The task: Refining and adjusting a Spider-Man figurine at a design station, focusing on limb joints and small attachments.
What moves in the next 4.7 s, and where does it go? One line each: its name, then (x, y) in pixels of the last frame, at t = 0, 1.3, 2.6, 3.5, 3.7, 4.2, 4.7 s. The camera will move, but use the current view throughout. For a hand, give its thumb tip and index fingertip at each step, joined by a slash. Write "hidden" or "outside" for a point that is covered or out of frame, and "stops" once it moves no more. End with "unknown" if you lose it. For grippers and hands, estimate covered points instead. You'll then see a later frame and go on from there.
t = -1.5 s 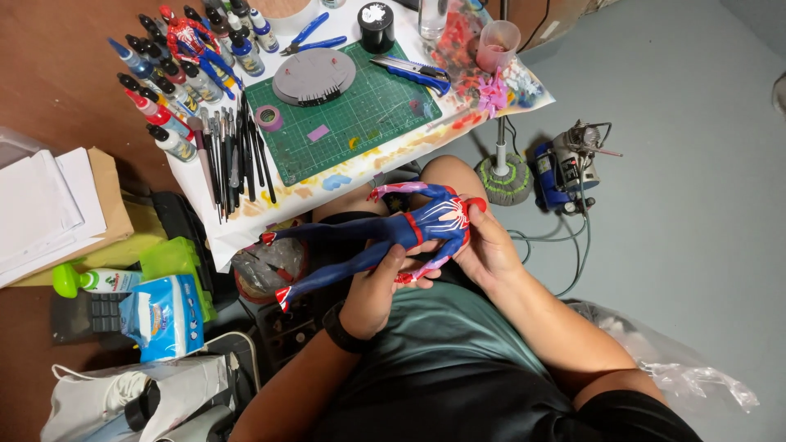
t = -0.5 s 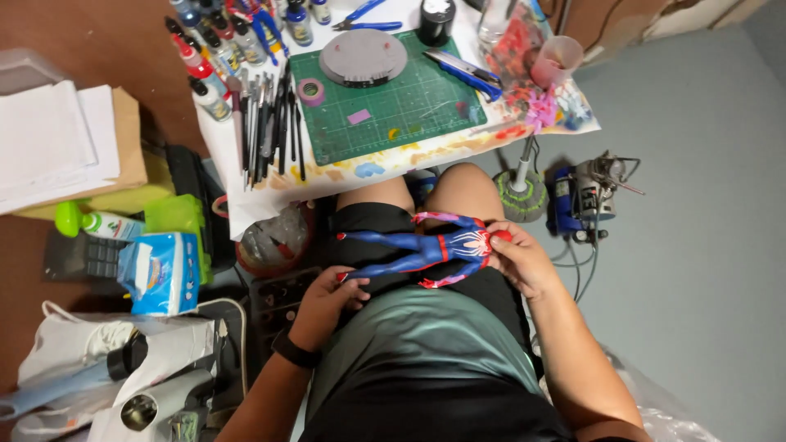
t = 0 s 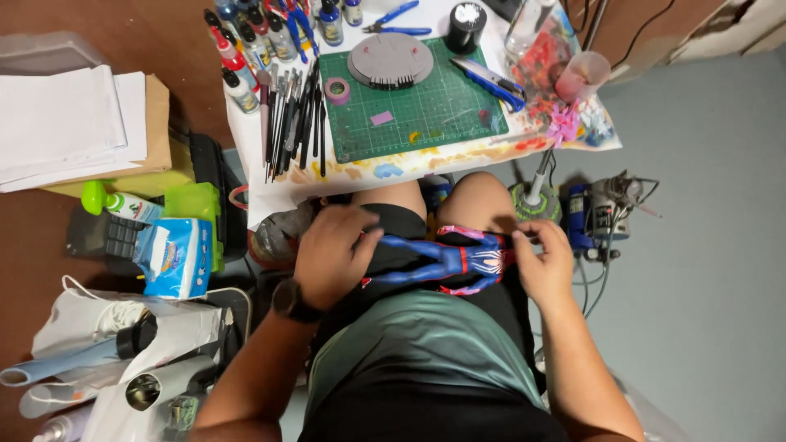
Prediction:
large Spider-Man figurine: (462, 260) (446, 263) (446, 263) (476, 248) (492, 217) (486, 210) (476, 215)
small purple masking tape strip: (381, 115) (381, 115) (376, 122) (572, 263) (598, 271) (554, 282) (517, 276)
left hand: (380, 230)/(375, 219) (339, 289)/(339, 275) (361, 279)/(361, 267) (444, 251)/(445, 234) (459, 232)/(462, 210) (473, 240)/(483, 226) (469, 250)/(477, 241)
right hand: (515, 234)/(519, 227) (387, 117)/(389, 113) (389, 112)/(389, 120) (575, 264)/(580, 269) (594, 266)/(609, 272) (551, 284)/(572, 281) (522, 276)/(545, 259)

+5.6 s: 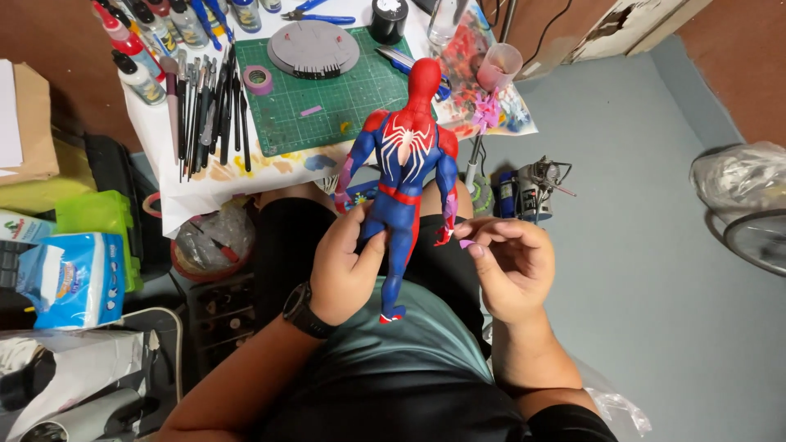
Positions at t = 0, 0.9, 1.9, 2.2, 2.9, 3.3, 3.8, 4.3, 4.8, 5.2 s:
large Spider-Man figurine: (399, 196) (400, 200) (422, 214) (424, 215) (428, 219) (430, 224) (431, 223) (432, 272) (474, 323) (469, 316)
small purple masking tape strip: (467, 243) (450, 237) (453, 226) (453, 223) (456, 220) hidden hidden hidden hidden hidden
left hand: (381, 228)/(377, 201) (383, 237)/(365, 202) (391, 242)/(381, 208) (392, 240)/(380, 206) (389, 242)/(377, 206) (389, 244)/(380, 210) (390, 245)/(379, 209) (374, 264)/(396, 251) (410, 303)/(428, 307) (415, 301)/(422, 298)
right hand: (472, 246)/(498, 226) (460, 244)/(484, 227) (459, 234)/(488, 232) (459, 232)/(489, 232) (457, 228)/(488, 231) (457, 224)/(488, 232) (460, 226)/(493, 234) (523, 314)/(517, 231) (493, 256)/(550, 258) (492, 257)/(544, 248)

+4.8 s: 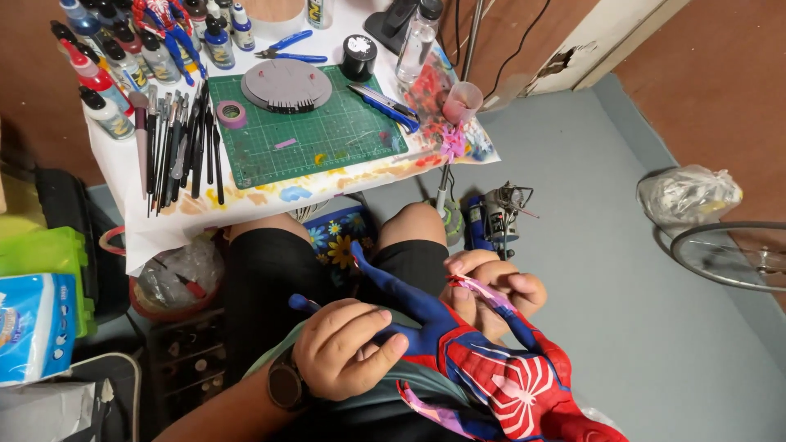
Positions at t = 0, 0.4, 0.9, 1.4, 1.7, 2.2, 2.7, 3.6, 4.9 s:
large Spider-Man figurine: (447, 349) (442, 343) (441, 343) (387, 265) (375, 249) (374, 239) (376, 234) (377, 231) (396, 260)
small purple masking tape strip: hidden hidden hidden (436, 259) (437, 256) (427, 248) (425, 246) (422, 244) (444, 255)
left hand: (385, 333)/(403, 336) (390, 331)/(396, 328) (392, 329)/(397, 328) (364, 290)/(358, 265) (362, 286)/(354, 254) (363, 276)/(349, 238) (359, 273)/(342, 235) (361, 272)/(345, 231) (370, 281)/(351, 251)
right hand: (462, 282)/(514, 282) (461, 284)/(507, 273) (462, 282)/(501, 271) (444, 266)/(472, 250) (451, 264)/(474, 250) (440, 256)/(461, 242) (438, 252)/(456, 239) (436, 251)/(451, 240) (428, 253)/(464, 240)

